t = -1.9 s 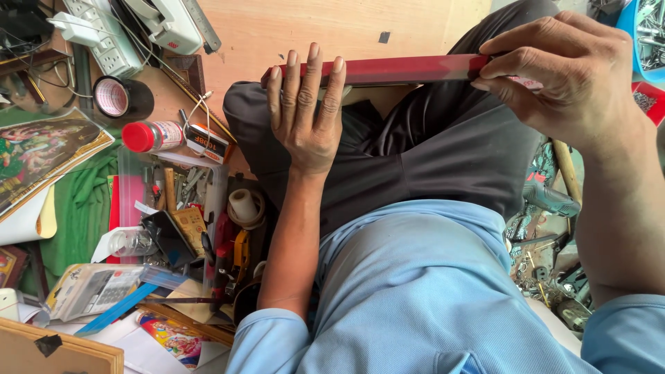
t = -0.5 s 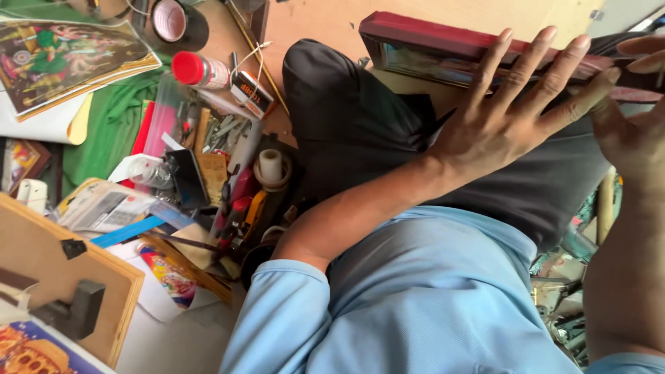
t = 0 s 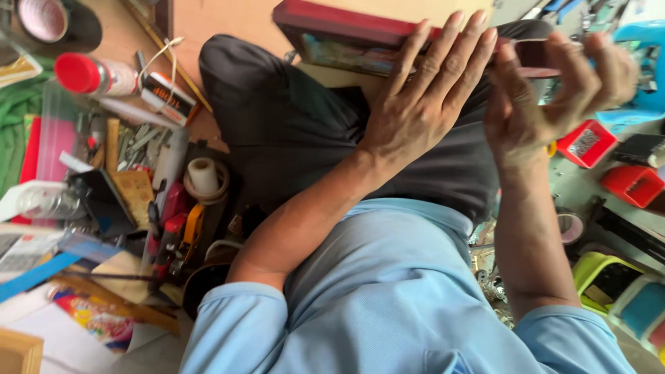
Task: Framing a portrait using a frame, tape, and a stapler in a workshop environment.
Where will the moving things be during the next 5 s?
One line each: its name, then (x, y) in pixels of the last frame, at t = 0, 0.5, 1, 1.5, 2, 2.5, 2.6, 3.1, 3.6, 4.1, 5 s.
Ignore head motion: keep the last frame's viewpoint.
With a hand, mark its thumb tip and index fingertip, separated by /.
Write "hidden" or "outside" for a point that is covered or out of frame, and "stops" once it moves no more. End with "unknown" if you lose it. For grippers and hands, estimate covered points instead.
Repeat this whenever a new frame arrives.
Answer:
maroon-edged picture frame: (384, 45) (389, 49) (383, 51) (376, 55) (366, 57) (369, 56) (365, 55) (356, 55) (350, 61) (352, 64) (340, 65)
maroon tape roll: (535, 58) (536, 54) (532, 61) (505, 75) (521, 71) (540, 66) (538, 69) (532, 72) (528, 79) (524, 80) (519, 79)
left hand: (460, 75)/(484, 29) (340, 38)/outside (288, 16)/(297, 12) (300, 1)/(297, 36) outside/(295, 40) outside/(293, 36) outside/(293, 35) outside/(292, 36) (290, 1)/(299, 32) (291, 3)/outside (273, 19)/outside
right hand: (492, 66)/(498, 57) (488, 68)/(493, 55) (494, 83)/(492, 59) (480, 81)/(480, 66) (448, 66)/(443, 60) (422, 54)/(424, 51) (414, 52)/(413, 49) (396, 50)/(397, 39) (378, 52)/(373, 38) (370, 47)/(367, 32) (335, 42)/(336, 28)

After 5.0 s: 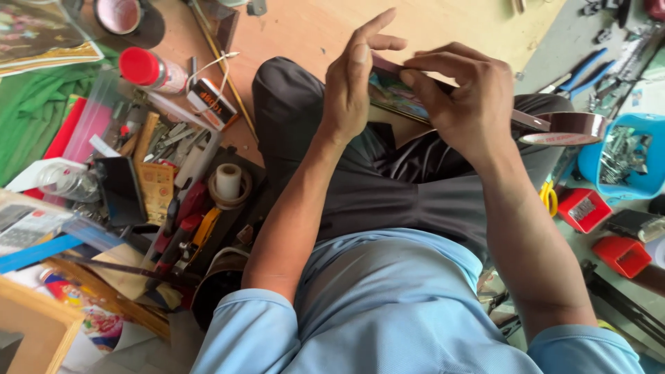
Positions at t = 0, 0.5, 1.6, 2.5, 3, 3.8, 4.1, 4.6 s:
maroon-edged picture frame: (405, 93) (399, 94) (439, 85) (434, 94) (381, 78) (433, 85) (409, 79) (411, 80)
maroon tape roll: (565, 129) (561, 131) (581, 114) (558, 112) (505, 78) (322, 26) (312, 31) (309, 28)
left hand: (358, 46)/(388, 15) (360, 48)/(389, 18) (349, 27)/(370, 43) (386, 53)/(390, 32) (476, 79)/(447, 55) (298, 43)/(304, 26) (317, 40)/(297, 19) (315, 39)/(296, 18)
right hand: (407, 74)/(409, 62) (389, 71)/(390, 59) (405, 71)/(405, 34) (508, 118)/(585, 83) (491, 88)/(489, 88) (337, 48)/(361, 38) (355, 78)/(394, 19) (514, 115)/(564, 83)

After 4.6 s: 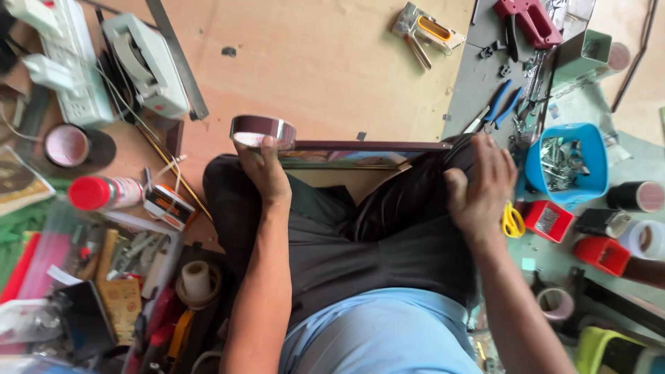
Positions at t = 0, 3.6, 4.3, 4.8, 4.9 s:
maroon-edged picture frame: (359, 155) (329, 150) (347, 154) (364, 159) (365, 159)
maroon tape roll: (263, 132) hidden hidden (488, 162) (484, 165)
left hand: (269, 140)/(251, 126) (261, 138)/(275, 138) (339, 151)/(325, 127) (341, 154)/(328, 132) (342, 153)/(329, 131)
right hand: (449, 170)/(480, 137) (356, 162)/(355, 145) (360, 154)/(345, 146) (463, 167)/(462, 158) (463, 166)/(463, 158)

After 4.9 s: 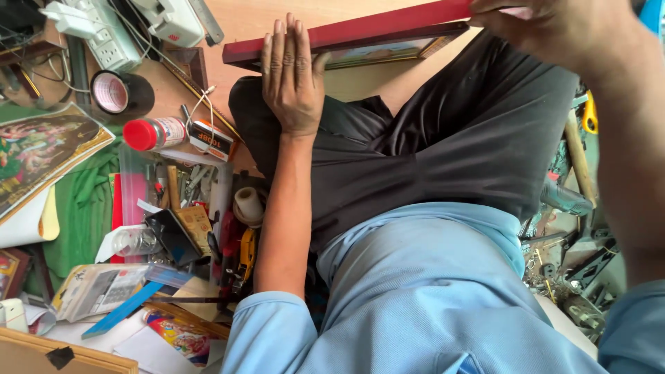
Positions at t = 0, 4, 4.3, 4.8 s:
maroon-edged picture frame: (355, 48) (345, 38) (346, 29) (348, 32)
maroon tape roll: (514, 10) outside outside (490, 0)
left hand: (327, 48)/(299, 21) (447, 2)/outside (442, 24)/outside (437, 30)/outside
right hand: (482, 22)/(481, 9) outside unknown

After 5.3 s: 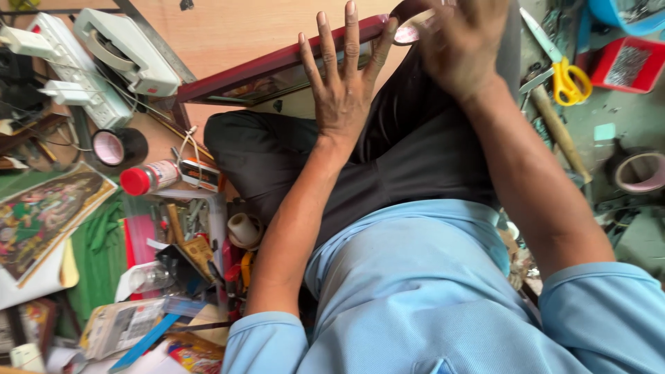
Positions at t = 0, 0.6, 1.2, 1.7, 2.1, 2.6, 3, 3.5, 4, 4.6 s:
maroon-edged picture frame: (283, 73) (290, 72) (304, 71) (302, 73) (299, 80) (299, 86) (297, 88) (288, 92) (293, 92) (289, 86)
maroon tape roll: (422, 21) (424, 24) (434, 21) (435, 26) (437, 30) (440, 36) (442, 40) (422, 52) (423, 55) (415, 49)
left hand: (356, 51)/(390, 25) (354, 60)/(347, 27) (242, 87)/(196, 73) (200, 87)/(213, 91) (208, 81)/(217, 94) (209, 87)/(220, 95) (209, 84)/(221, 97) (209, 89)/(223, 102) (206, 88)/(226, 93) (202, 101)/(225, 91)

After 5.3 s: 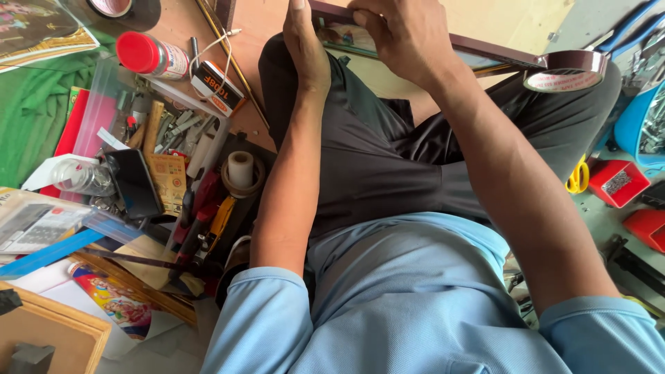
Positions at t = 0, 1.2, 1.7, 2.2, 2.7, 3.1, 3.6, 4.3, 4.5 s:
maroon-edged picture frame: (416, 47) (438, 56) (409, 37) (433, 44) (450, 50) (431, 57) (471, 70) (479, 80) (466, 80)
maroon tape roll: (565, 71) (578, 73) (592, 66) (616, 71) (602, 71) (585, 73) outside (466, 35) (487, 41)
left hand: (294, 5)/outside (299, 10)/(321, 1) (293, 8)/outside (292, 8)/(319, 7) (421, 26)/(428, 0) (489, 56)/(486, 32) (422, 45)/(419, 39) (408, 46)/(411, 31) (403, 46)/(408, 34)

